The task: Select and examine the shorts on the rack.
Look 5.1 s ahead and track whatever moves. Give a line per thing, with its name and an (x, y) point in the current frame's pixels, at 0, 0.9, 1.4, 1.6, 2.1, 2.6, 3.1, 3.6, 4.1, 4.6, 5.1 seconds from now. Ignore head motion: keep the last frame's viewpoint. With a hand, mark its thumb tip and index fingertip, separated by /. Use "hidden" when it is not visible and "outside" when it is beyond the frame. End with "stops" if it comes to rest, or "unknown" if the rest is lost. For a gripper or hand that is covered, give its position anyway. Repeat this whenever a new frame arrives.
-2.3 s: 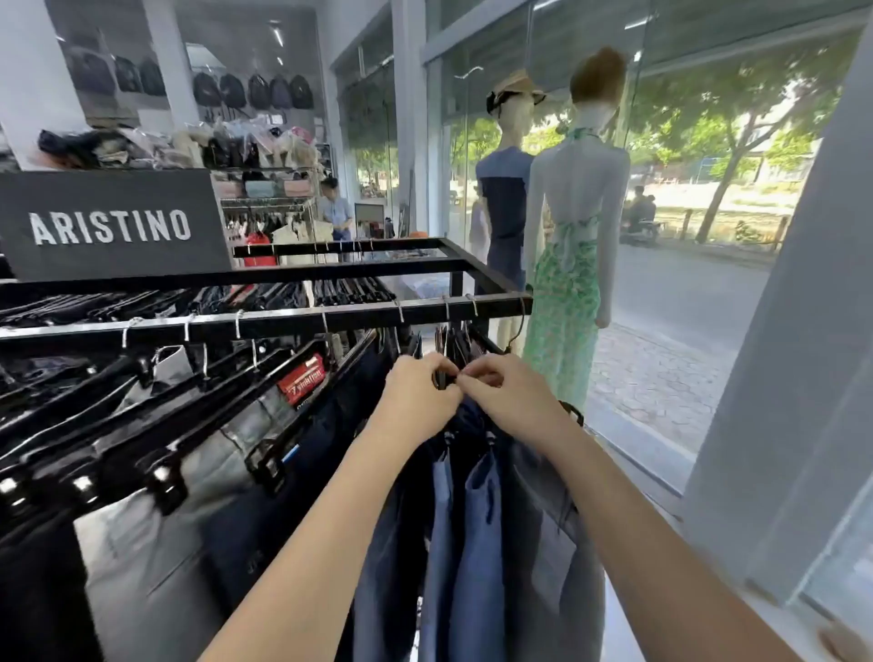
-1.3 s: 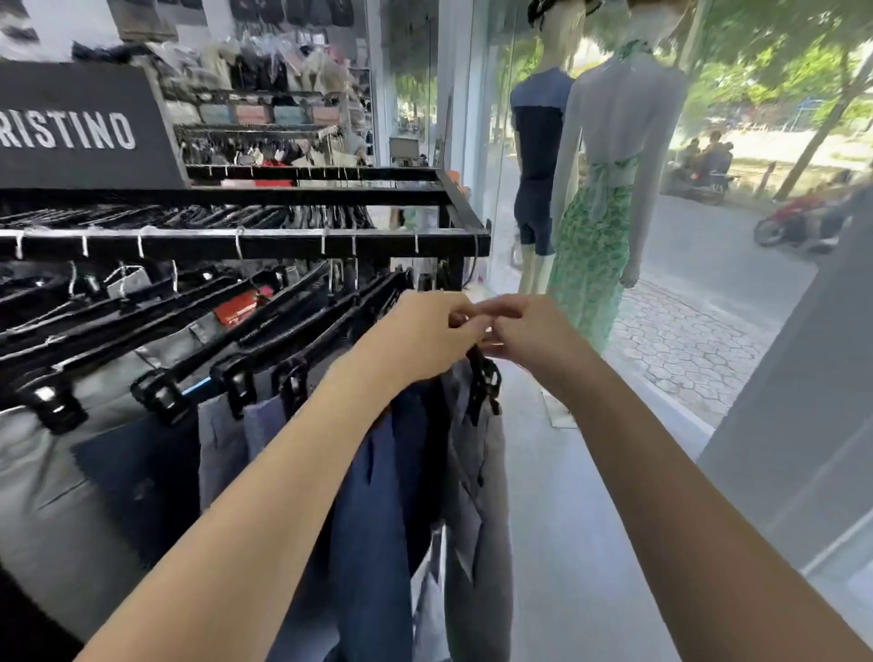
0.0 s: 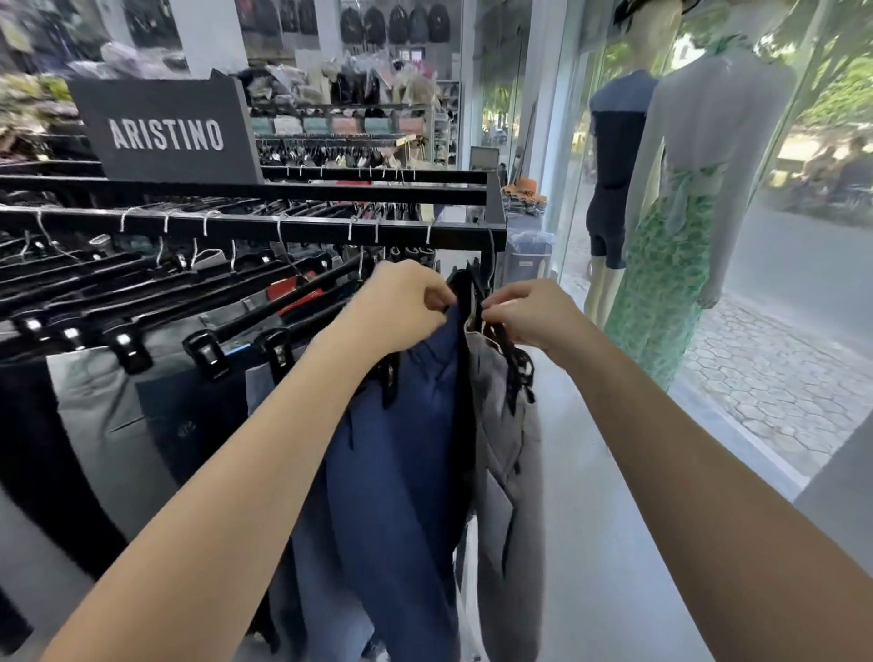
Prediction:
navy blue shorts on hanger: (402, 478) (428, 477) (478, 470) (468, 467) (416, 458) (462, 514) (542, 546) (349, 546) (331, 508) (370, 490) (411, 465)
slate blue shorts on hanger: (316, 573) (300, 500) (279, 489) (270, 488) (292, 481) (313, 506) (293, 558) stops
taupe gray shorts on hanger: (509, 478) (482, 496) stops
left hand: (446, 319)/(456, 303) (382, 342)/(437, 327) (351, 342)/(394, 318) (351, 343)/(399, 325) (372, 344)/(410, 332) (365, 371)/(398, 332) (374, 408)/(369, 403) (245, 393)/(245, 404) (307, 322)/(293, 334) (391, 344)/(381, 338) (420, 337)/(418, 347)
right hand: (490, 315)/(482, 310) (450, 316)/(451, 309) (503, 315)/(482, 304) (486, 318)/(473, 308) (451, 302)/(453, 290) (460, 383)/(465, 403) (531, 415)/(512, 418) (452, 362)/(446, 335) (405, 287)/(391, 298) (402, 276)/(398, 267) (421, 315)/(416, 312)

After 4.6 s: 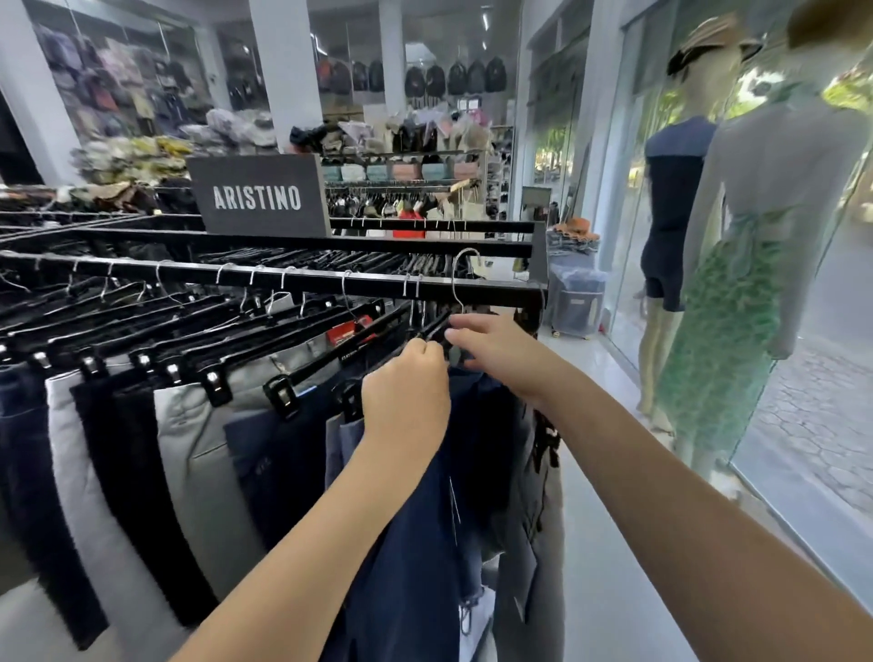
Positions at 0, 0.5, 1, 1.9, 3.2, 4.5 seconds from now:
navy blue shorts on hanger: (409, 532) (449, 511) (480, 505) (463, 514) (490, 525) (518, 517)
slate blue shorts on hanger: (348, 444) (348, 444) (380, 485) (375, 508) (367, 503) (415, 490)
blue-gray shorts on hanger: (284, 591) (284, 591) (284, 591) (316, 499) (345, 494) (345, 494)
left hand: (436, 393)/(426, 388) (462, 389)/(461, 398) (397, 362)/(394, 361) (394, 359)/(392, 334) (395, 364)/(412, 362) (417, 339)/(419, 325)
right hand: (448, 331)/(445, 322) (464, 365)/(460, 361) (486, 371)/(478, 361) (405, 352)/(408, 351) (483, 374)/(486, 352) (474, 384)/(475, 387)

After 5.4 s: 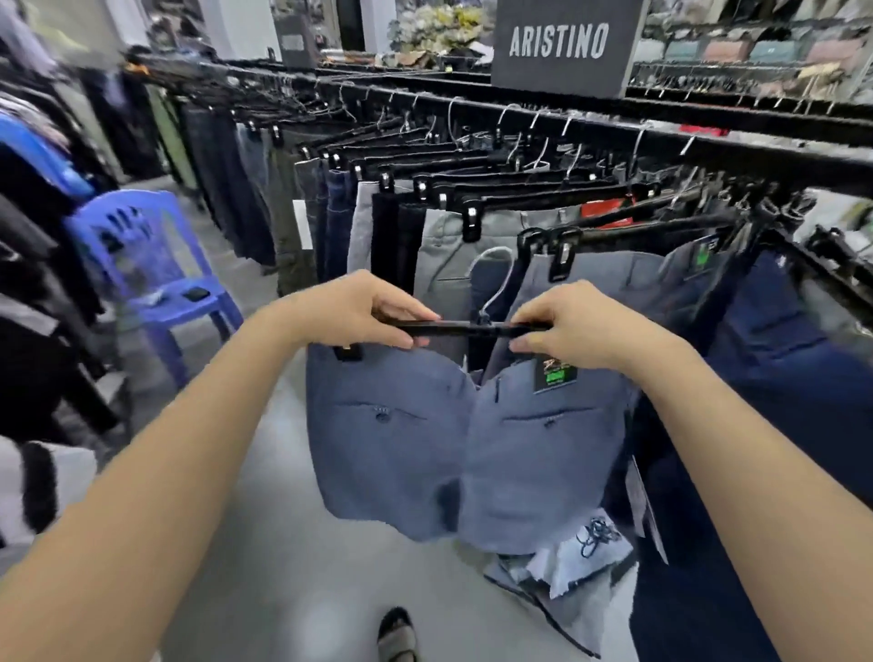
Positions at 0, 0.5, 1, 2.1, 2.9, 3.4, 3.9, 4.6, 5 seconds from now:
slate blue shorts on hanger: (464, 437) (392, 458) (347, 453) (324, 435) (547, 420) (620, 320) (598, 321) (583, 292) (618, 304)
blue-gray shorts on hanger: (634, 293) (634, 293) (634, 293) (634, 293) (634, 293) (634, 293) (634, 293) (555, 315) (573, 331)
left hand: (413, 347)/(440, 325) (326, 317)/(325, 345) (333, 305)/(319, 330) (302, 327)/(318, 334) (579, 285)/(580, 296) (709, 240)/(739, 242) (736, 271)/(738, 277) (656, 240)/(674, 223) (661, 248)/(687, 209)
right hand: (511, 342)/(513, 343) (375, 338)/(382, 343) (304, 346)/(306, 359) (384, 335)/(418, 343) (661, 243)/(659, 250) (728, 206)/(716, 219) (758, 221)/(750, 246) (724, 234)/(743, 247) (764, 258)/(774, 279)

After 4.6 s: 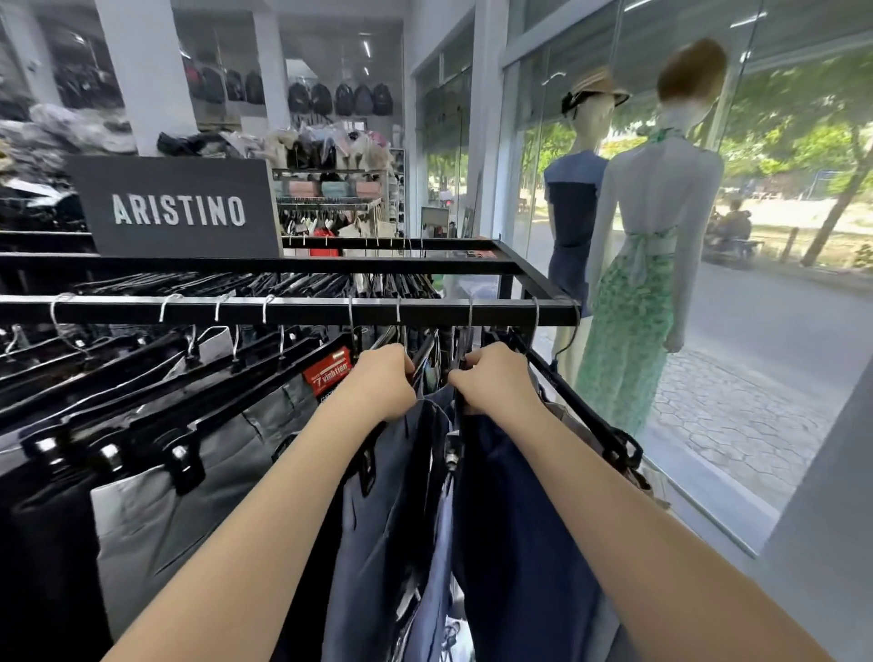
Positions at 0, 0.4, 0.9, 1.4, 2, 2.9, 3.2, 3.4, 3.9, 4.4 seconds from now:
slate blue shorts on hanger: (439, 532) (477, 522) (479, 539) (453, 583) (453, 583) (538, 560) (620, 640) stops
blue-gray shorts on hanger: (375, 532) (401, 537) (403, 565) (346, 606) (358, 582) (408, 610) outside outside outside outside
dark navy shorts with logo on hanger: (263, 535) (263, 535) (263, 535) (315, 576) (464, 564) stops
left hand: (406, 391)/(408, 370) (413, 397)/(408, 353) (435, 382)/(424, 353) (362, 416)/(390, 400) (409, 389)/(418, 407) (391, 480)/(393, 480) (313, 599)/(345, 560) outside outside outside
right hand: (455, 371)/(465, 372) (487, 380)/(502, 392) (492, 354)/(506, 370) (408, 395)/(402, 387) (424, 367)/(422, 394) (439, 376)/(456, 418) (427, 450)/(434, 424) (378, 578)/(340, 541) outside outside

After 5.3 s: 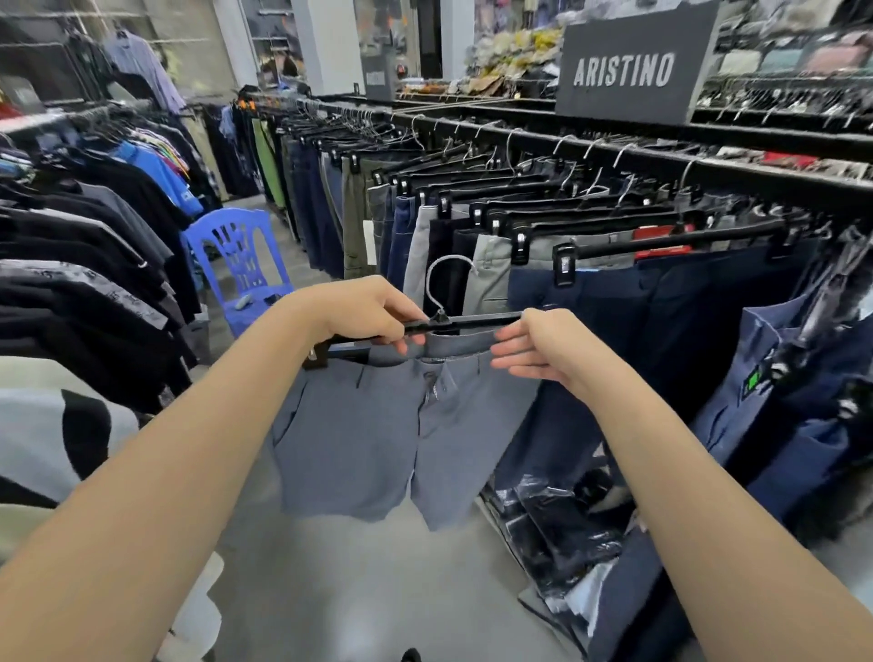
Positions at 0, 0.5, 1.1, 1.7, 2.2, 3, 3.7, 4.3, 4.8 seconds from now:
blue-gray shorts on hanger: (402, 430) (529, 383) (601, 323) (606, 339) (605, 348) (621, 363) (622, 377) (620, 404) (624, 382)
dark navy shorts with logo on hanger: (655, 341) (655, 341) (655, 341) (548, 321) (535, 303) (541, 311) (539, 299) (502, 325) (557, 317)
left hand: (390, 335)/(427, 340) (547, 273)/(575, 249) (678, 266)/(730, 262) (642, 247)/(634, 248) (623, 234)/(630, 245) (602, 244)/(612, 237) (586, 214)/(589, 229) (516, 216)/(522, 227) (647, 245)/(623, 259)
right hand: (525, 328)/(495, 341) (619, 261)/(603, 262) (706, 228)/(687, 242) (734, 274)/(747, 241) (750, 296)/(737, 287) (759, 295)/(746, 295) (744, 290)/(729, 293) (734, 291)/(726, 287) (728, 292)/(721, 297)

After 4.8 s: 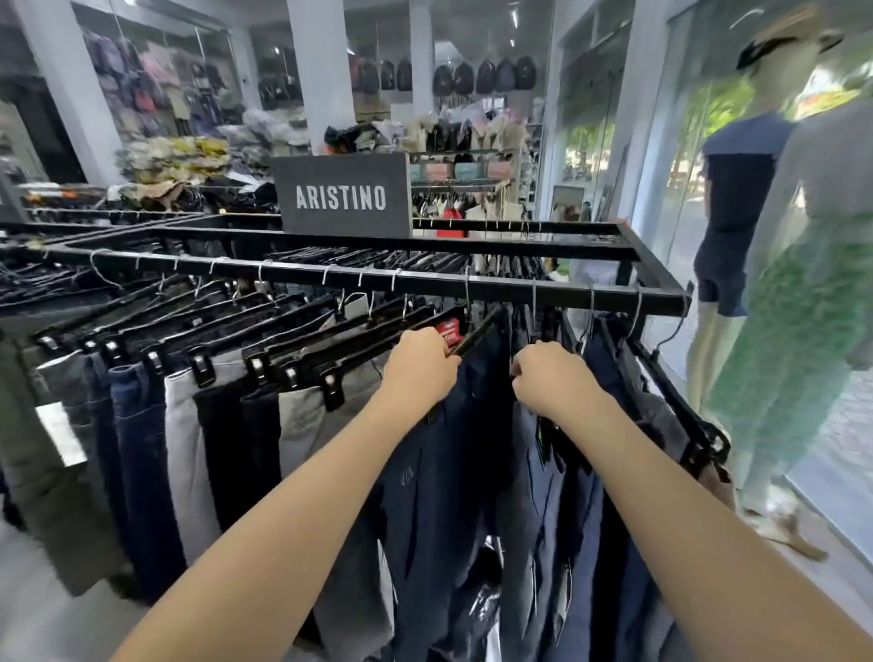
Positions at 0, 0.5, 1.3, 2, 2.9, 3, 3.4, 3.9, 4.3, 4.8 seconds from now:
blue-gray shorts on hanger: (529, 512) (453, 456) (453, 456) (453, 456) (453, 456) (453, 456) (453, 456) hidden hidden hidden
dark navy shorts with logo on hanger: (443, 478) (419, 487) (376, 516) (376, 516) (376, 516) (376, 516) (376, 516) hidden hidden hidden
light gray shorts with red tag on hanger: (334, 491) (338, 465) (320, 475) (390, 490) (387, 524) (387, 533) (421, 644) outside (345, 628) (230, 588)
left hand: (458, 357)/(441, 374) (389, 323)/(405, 326) (380, 342)/(391, 349) (370, 355)/(391, 354) (350, 409)/(377, 387) (347, 425)/(373, 400) (326, 516)/(318, 452) (315, 555)/(270, 471) (196, 517)/(181, 506) (108, 481)/(92, 470)
right hand: (527, 376)/(520, 379) (463, 355)/(467, 354) (385, 334)/(405, 349) (440, 361)/(438, 355) (422, 392)/(410, 390) (413, 414)/(402, 412) (399, 492)/(393, 485) (401, 539)/(373, 545) (359, 531)/(312, 529) (340, 431)/(345, 398)

